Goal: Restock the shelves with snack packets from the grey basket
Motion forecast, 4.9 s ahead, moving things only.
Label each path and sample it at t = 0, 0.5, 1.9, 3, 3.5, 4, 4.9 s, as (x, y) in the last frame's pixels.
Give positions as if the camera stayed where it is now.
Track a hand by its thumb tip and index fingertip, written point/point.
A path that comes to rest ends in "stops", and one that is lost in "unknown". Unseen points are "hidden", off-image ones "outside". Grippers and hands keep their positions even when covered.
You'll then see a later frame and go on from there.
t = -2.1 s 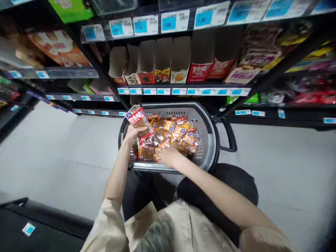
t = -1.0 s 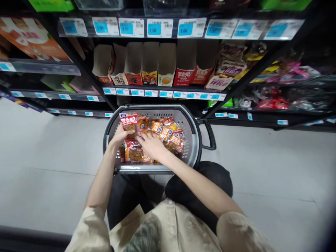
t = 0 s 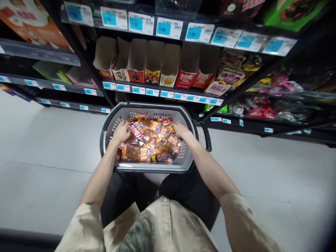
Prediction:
small red and yellow snack packet: hidden (167, 121) (138, 120) (139, 124) hidden hidden (175, 113)
left hand: (128, 130)/(131, 124) (131, 126)/(134, 123) (136, 121)/(134, 122) (138, 123)/(137, 127) (145, 133)/(145, 134) (136, 157)/(138, 153) unknown
right hand: (175, 133)/(171, 126) (170, 118)/(170, 116) (148, 134)/(143, 136) (147, 125)/(147, 119) (159, 124)/(158, 122) (172, 127)/(172, 124) (172, 106)/(174, 111)

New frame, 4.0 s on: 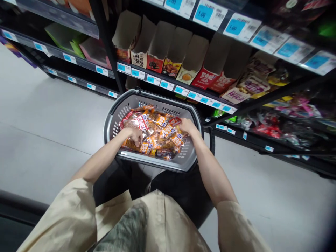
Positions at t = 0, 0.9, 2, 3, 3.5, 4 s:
right hand: (179, 126)/(179, 122) (186, 103)/(186, 109) (194, 100)/(195, 104) (188, 103)/(192, 105) stops

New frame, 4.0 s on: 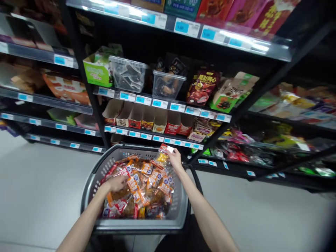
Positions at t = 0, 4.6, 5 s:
small red and yellow snack packet: (163, 156) (171, 152) (185, 144)
right hand: (165, 149)/(168, 150) (175, 146)/(174, 146) (183, 135)/(182, 134)

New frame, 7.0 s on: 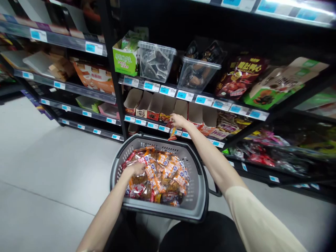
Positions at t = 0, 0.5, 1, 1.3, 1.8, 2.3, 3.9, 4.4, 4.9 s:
small red and yellow snack packet: (173, 133) (174, 134) (156, 130) (157, 136) (181, 169) (177, 171) (134, 133) hidden hidden
grey shopping basket: (159, 178) (159, 178) (159, 178) (159, 178) (159, 178) (159, 178) (159, 178) (159, 178) (171, 177)
left hand: (142, 171)/(144, 172) (143, 171)/(145, 172) (143, 172)/(144, 172) (143, 172)/(145, 172) (144, 180)/(147, 177) (151, 205)/(155, 201) (132, 132)/(129, 132) (138, 124)/(137, 125) (147, 147)/(148, 146)
right hand: (172, 125)/(170, 125) (172, 125)/(169, 124) (157, 123)/(156, 123) (157, 128)/(155, 128) (181, 161)/(181, 162) (180, 163)/(178, 163) (186, 161)/(183, 155) stops

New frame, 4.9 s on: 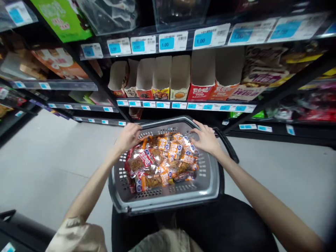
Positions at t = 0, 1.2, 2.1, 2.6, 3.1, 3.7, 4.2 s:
orange and clear snack packet: hidden (144, 148) (125, 146) (133, 142) (150, 158) (158, 163) (149, 152)
grey shopping basket: (165, 165) (156, 170) stops
left hand: (139, 132)/(142, 131) (150, 151)/(149, 146) (124, 146)/(124, 143) (133, 147)/(132, 140) (150, 161)/(150, 155) (157, 164)/(157, 154) (144, 149)/(144, 140)
right hand: (191, 138)/(190, 133) (165, 145)/(169, 141) (166, 142)/(170, 144) (160, 148)/(162, 150) (162, 148)/(156, 142) (168, 137)/(172, 140) (172, 153)/(173, 150)

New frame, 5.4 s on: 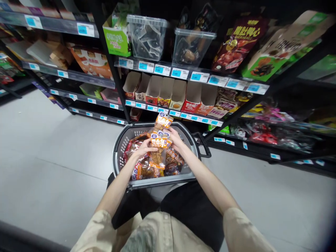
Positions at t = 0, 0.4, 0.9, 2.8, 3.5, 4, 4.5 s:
orange and clear snack packet: (158, 150) (157, 152) (147, 137) (143, 134) (148, 138) (150, 139) (154, 145)
orange and clear snack packet: (163, 125) (172, 124) hidden (211, 103) hidden hidden hidden
orange and clear snack packet: hidden hidden hidden hidden (153, 134) (167, 123) (170, 125)
left hand: (159, 150)/(159, 140) (158, 151)/(159, 142) (145, 136)/(146, 135) (140, 133)/(141, 132) (150, 135)/(146, 134) (151, 139)/(150, 133) (155, 145)/(158, 138)
right hand: (163, 130)/(164, 129) (174, 124)/(174, 125) unknown

